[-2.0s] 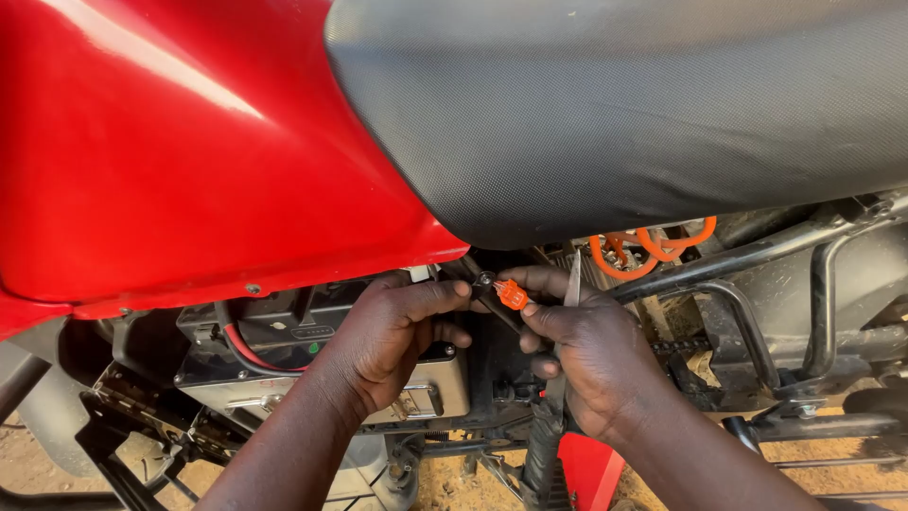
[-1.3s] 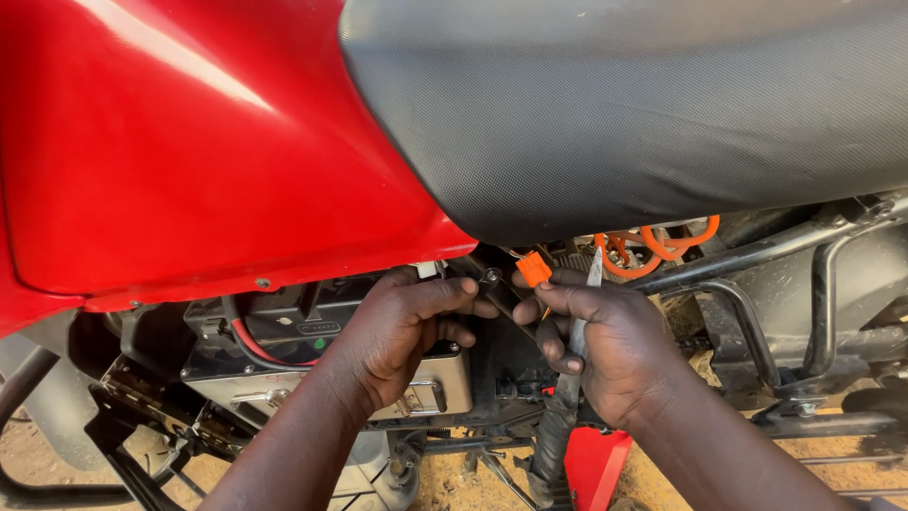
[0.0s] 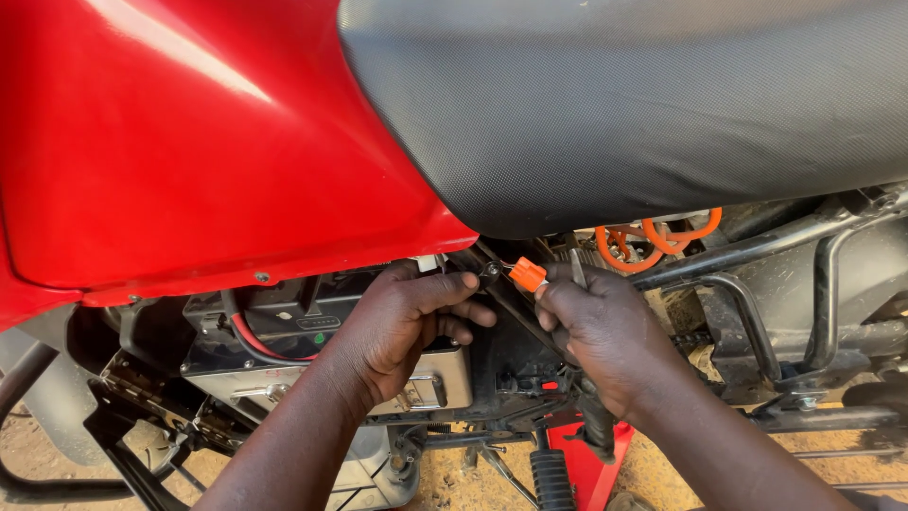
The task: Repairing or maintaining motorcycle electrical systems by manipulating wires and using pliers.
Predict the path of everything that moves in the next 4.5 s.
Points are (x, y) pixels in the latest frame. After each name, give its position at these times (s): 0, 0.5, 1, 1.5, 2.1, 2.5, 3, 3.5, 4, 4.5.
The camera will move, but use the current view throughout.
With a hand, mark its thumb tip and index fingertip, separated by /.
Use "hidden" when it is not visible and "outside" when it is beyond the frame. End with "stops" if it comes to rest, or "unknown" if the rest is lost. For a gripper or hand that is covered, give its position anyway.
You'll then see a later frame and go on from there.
knife with black taped handle: (587, 376) (581, 385) (598, 382) (592, 385) (587, 375) (603, 381) (605, 385) (573, 372) (587, 358) (581, 360)
orange and white wire connector: (529, 277) (532, 283) (521, 294) (516, 296) (531, 267) (524, 266) (525, 267) (515, 288) (525, 247) (528, 267)
left hand: (478, 280)/(488, 281) (477, 281)/(485, 280) (480, 282)/(488, 285) (474, 275)/(480, 272) (458, 261)/(457, 244) (458, 271)/(470, 264) (460, 274)/(471, 262) (414, 280)/(437, 289) (406, 266)/(407, 257) (417, 259)/(432, 255)
right hand: (548, 298)/(554, 308) (547, 264)/(552, 286) (542, 268)/(524, 302) (533, 271)/(514, 310) (558, 279)/(551, 267) (555, 281)/(550, 268) (552, 282)/(544, 272) (523, 312)/(531, 316) (534, 304)/(530, 267) (516, 312)/(516, 286)

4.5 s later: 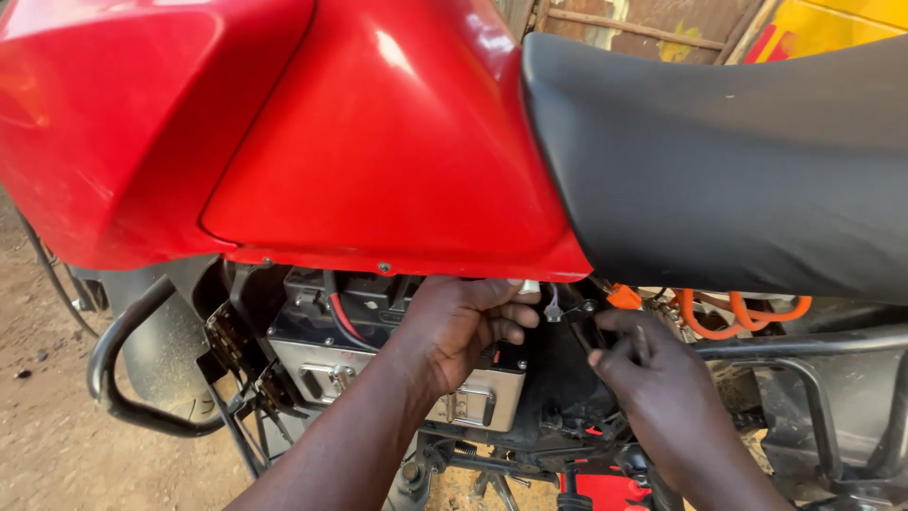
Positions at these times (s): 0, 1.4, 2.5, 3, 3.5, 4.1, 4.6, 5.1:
knife with black taped handle: (653, 412) (562, 452) (548, 430) (551, 428) (546, 437) stops
right hand: (596, 352)/(595, 328) (542, 329)/(515, 340) (522, 317)/(501, 336) (522, 318)/(504, 336) (519, 321)/(497, 338) stops

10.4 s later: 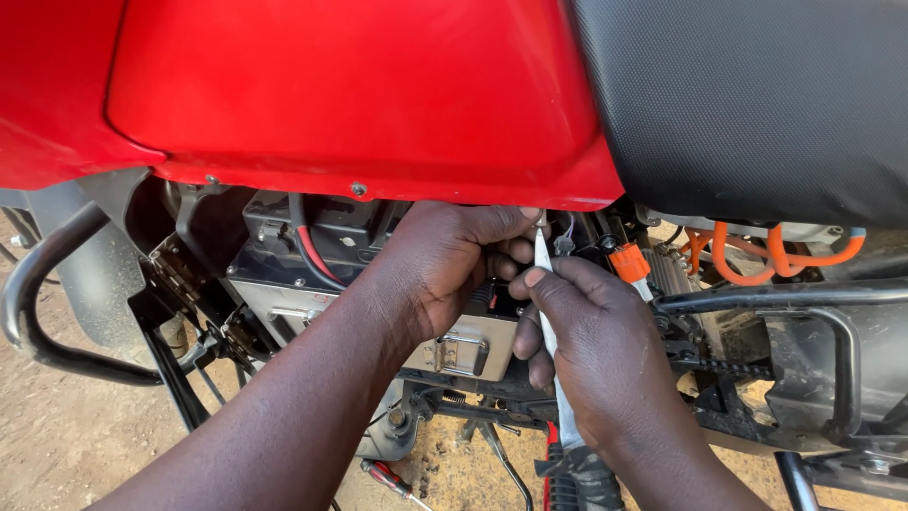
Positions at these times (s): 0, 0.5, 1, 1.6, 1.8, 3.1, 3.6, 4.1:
knife with black taped handle: (565, 402) (564, 400) (565, 397) (583, 395) (587, 388) hidden hidden (867, 361)
left hand: (534, 215)/(542, 220) (533, 214)/(537, 222) (536, 212)/(537, 227) (518, 218)/(540, 232) (520, 222)/(544, 227) (545, 219)/(539, 226) (552, 224)/(554, 221) (566, 261)/(566, 262)
right hand: (534, 267)/(508, 294) (535, 266)/(509, 293) (534, 262)/(508, 290) (533, 291)/(520, 337) (545, 275)/(533, 317) unknown

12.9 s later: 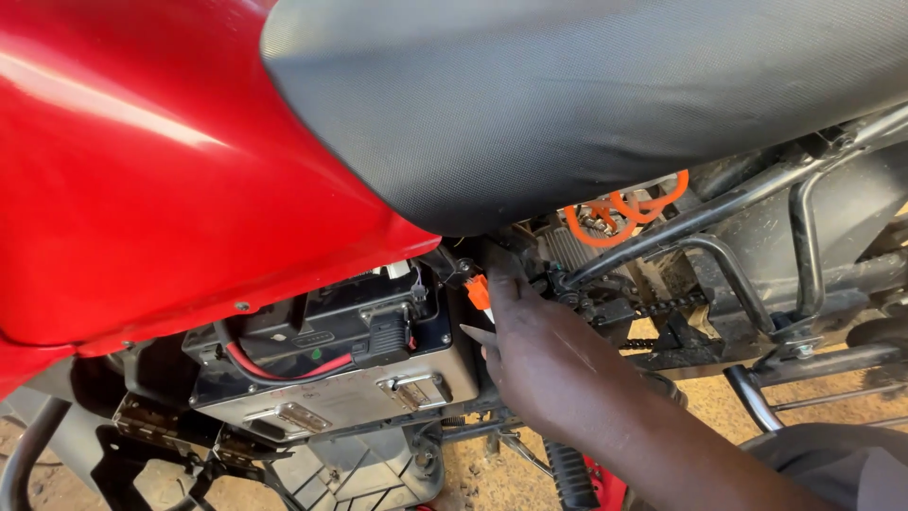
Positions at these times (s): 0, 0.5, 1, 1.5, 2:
knife with black taped handle: (560, 366) (557, 367) (550, 358) (544, 348) (543, 367)
right hand: (488, 351)/(486, 247) (483, 350)/(481, 239) (486, 322)/(484, 276) (487, 316)/(511, 302) (494, 321)/(493, 315)

